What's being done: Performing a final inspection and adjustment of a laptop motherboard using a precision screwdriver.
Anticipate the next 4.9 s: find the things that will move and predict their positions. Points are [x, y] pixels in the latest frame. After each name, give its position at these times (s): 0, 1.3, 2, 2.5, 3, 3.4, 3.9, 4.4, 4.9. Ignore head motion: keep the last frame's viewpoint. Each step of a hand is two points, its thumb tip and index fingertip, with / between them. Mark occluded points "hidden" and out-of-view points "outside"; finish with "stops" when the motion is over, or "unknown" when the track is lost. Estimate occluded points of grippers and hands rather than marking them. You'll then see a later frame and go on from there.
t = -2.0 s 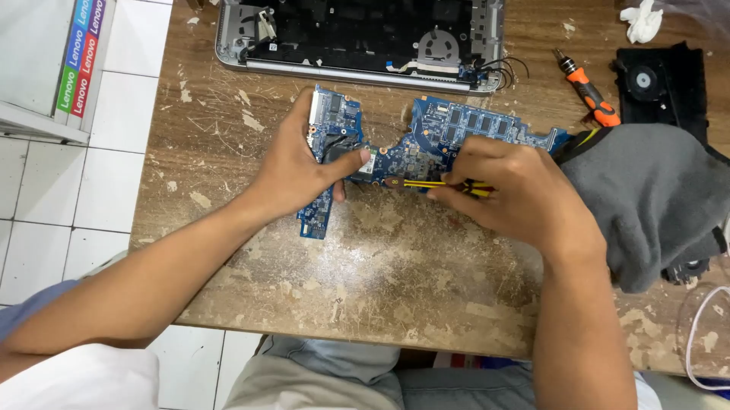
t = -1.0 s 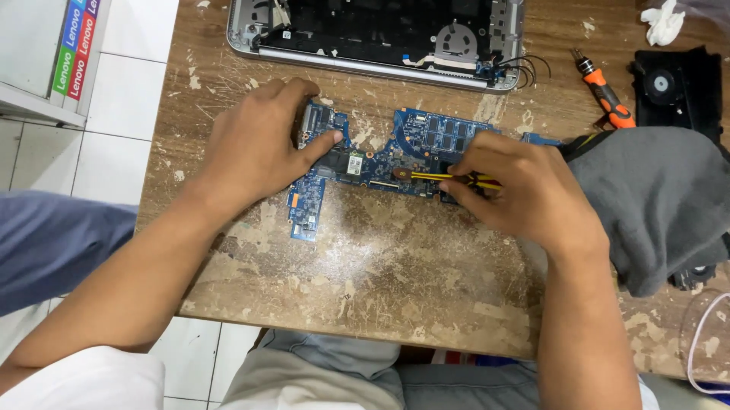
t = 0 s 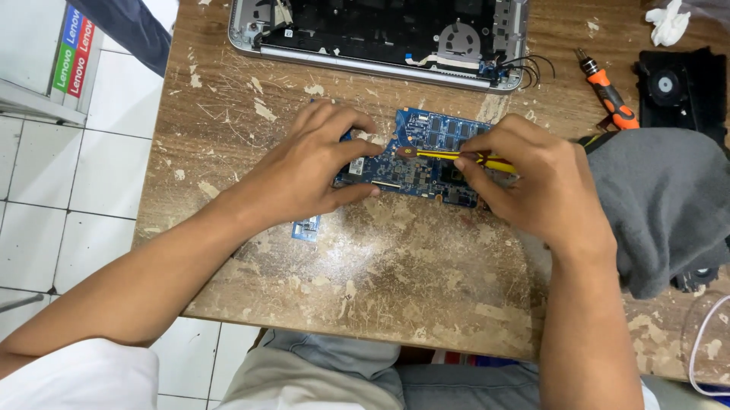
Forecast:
yellow precision tool: [459, 157] [442, 183] [432, 184] [445, 185] [447, 187] [447, 188] [434, 189] [450, 190] [449, 188]
right hand: [464, 157]/[466, 153] [438, 186]/[457, 188] [428, 188]/[445, 188] [439, 193]/[463, 193] [443, 195]/[467, 197] [446, 198]/[463, 196] [432, 200]/[445, 194] [450, 201]/[467, 197] [447, 199]/[469, 197]

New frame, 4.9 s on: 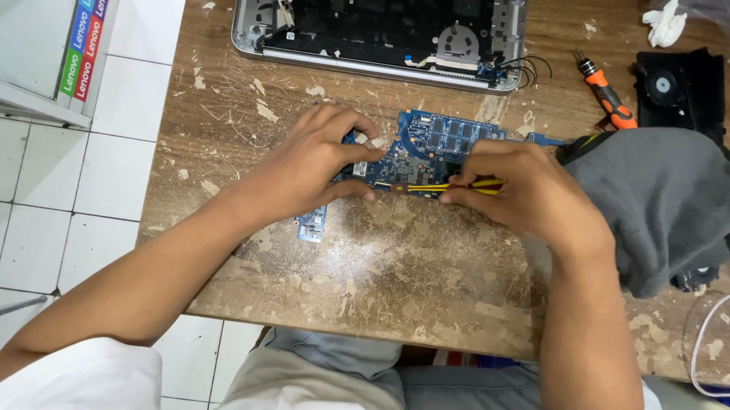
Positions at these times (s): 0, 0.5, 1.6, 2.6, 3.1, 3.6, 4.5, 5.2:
right hand: [446, 197]/[468, 195] [443, 198]/[462, 194] [455, 205]/[473, 206] [450, 203]/[459, 201] [439, 201]/[447, 196] [435, 203]/[443, 199] [439, 205]/[448, 202] [454, 204]/[465, 203]

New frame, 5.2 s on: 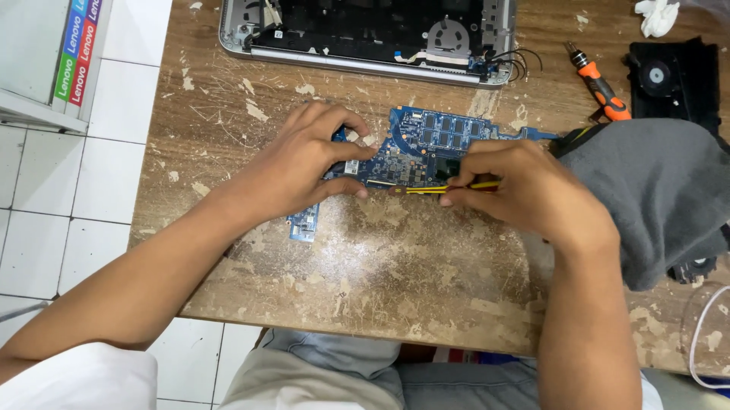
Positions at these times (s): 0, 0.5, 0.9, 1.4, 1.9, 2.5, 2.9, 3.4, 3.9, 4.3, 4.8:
yellow precision tool: [446, 189] [438, 189] [444, 187] [431, 189] [430, 187] [445, 188] [440, 189] [426, 182] [437, 183] stops
right hand: [446, 200]/[457, 199] [437, 200]/[443, 197] [442, 200]/[456, 197] [433, 199]/[441, 195] [431, 201]/[439, 195] [446, 201]/[455, 198] [441, 202]/[452, 199] [428, 187]/[445, 186] [436, 191]/[461, 190] [440, 196]/[464, 192] [438, 197]/[461, 194]

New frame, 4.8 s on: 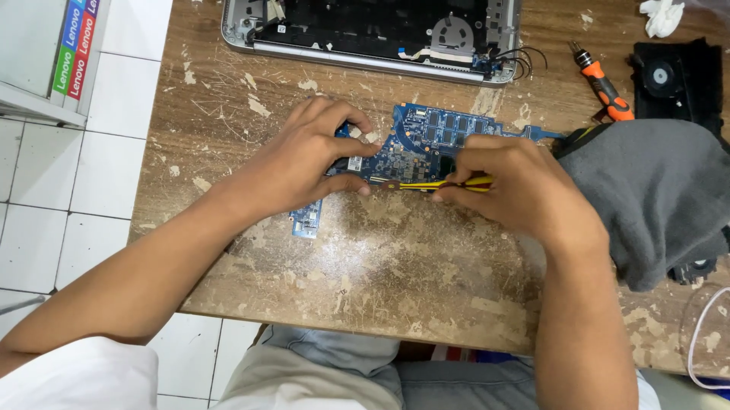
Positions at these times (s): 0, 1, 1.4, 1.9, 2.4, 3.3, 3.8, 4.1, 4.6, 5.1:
right hand: [441, 196]/[464, 193] [426, 195]/[447, 188] [441, 197]/[459, 190] [446, 195]/[472, 190] [435, 195]/[454, 185] [437, 197]/[453, 193] [429, 199]/[447, 193] [447, 200]/[466, 193] [445, 199]/[465, 192] [440, 198]/[458, 192]

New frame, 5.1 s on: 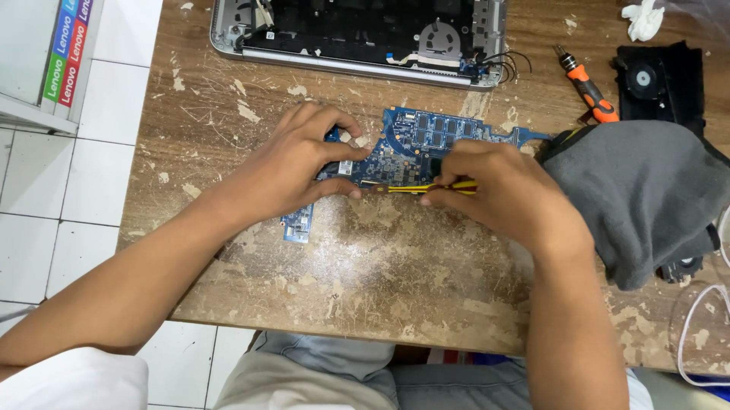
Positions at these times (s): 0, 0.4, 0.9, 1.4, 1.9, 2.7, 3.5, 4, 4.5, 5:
yellow precision tool: [428, 188] [430, 189] [422, 188] [413, 190] [416, 191] [414, 188] [416, 189] [427, 191] [423, 189] [415, 188]
right hand: [429, 201]/[448, 195] [434, 199]/[450, 194] [423, 200]/[439, 194] [413, 209]/[430, 202] [413, 208]/[437, 201] [414, 202]/[430, 195] [416, 205]/[436, 197] [427, 203]/[449, 203] [424, 201]/[439, 195] [414, 203]/[434, 199]

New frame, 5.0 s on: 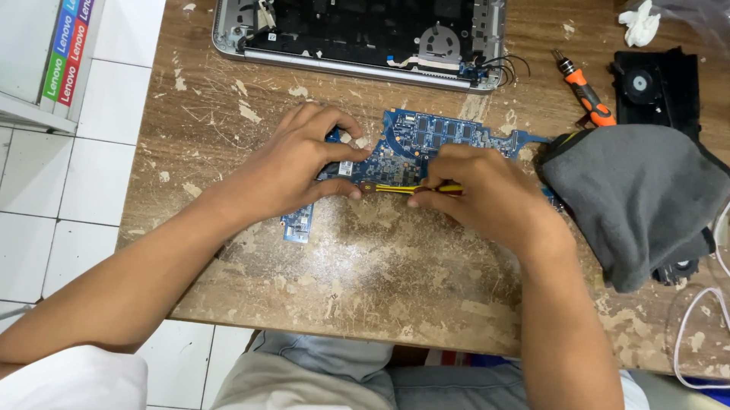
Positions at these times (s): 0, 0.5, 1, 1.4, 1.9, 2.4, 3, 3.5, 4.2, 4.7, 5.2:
blue laptop motherboard: [406, 161] [407, 160] [407, 161] [407, 161] [407, 159] [413, 150] [413, 144] [411, 140] [407, 145] [400, 138] [399, 142]
yellow precision tool: [415, 189] [417, 189] [422, 189] [417, 189] [423, 181] [444, 167] [436, 172] [427, 164] [430, 152] [408, 156] [409, 159]
left hand: [355, 201]/[368, 158] [355, 201]/[369, 158] [355, 201]/[368, 158] [355, 201]/[369, 159] [355, 201]/[369, 158] [368, 181]/[387, 152] [390, 142]/[399, 147] [393, 139]/[397, 142] [396, 145]/[414, 145] [394, 140]/[405, 136] [394, 142]/[406, 141]
right hand: [414, 204]/[434, 200] [417, 203]/[435, 198] [423, 205]/[439, 197] [419, 202]/[437, 195] [426, 187]/[442, 181] [446, 171]/[473, 171] [434, 175]/[457, 174] [423, 168]/[451, 163] [422, 147]/[450, 152] [397, 151]/[423, 160] [407, 155]/[431, 164]

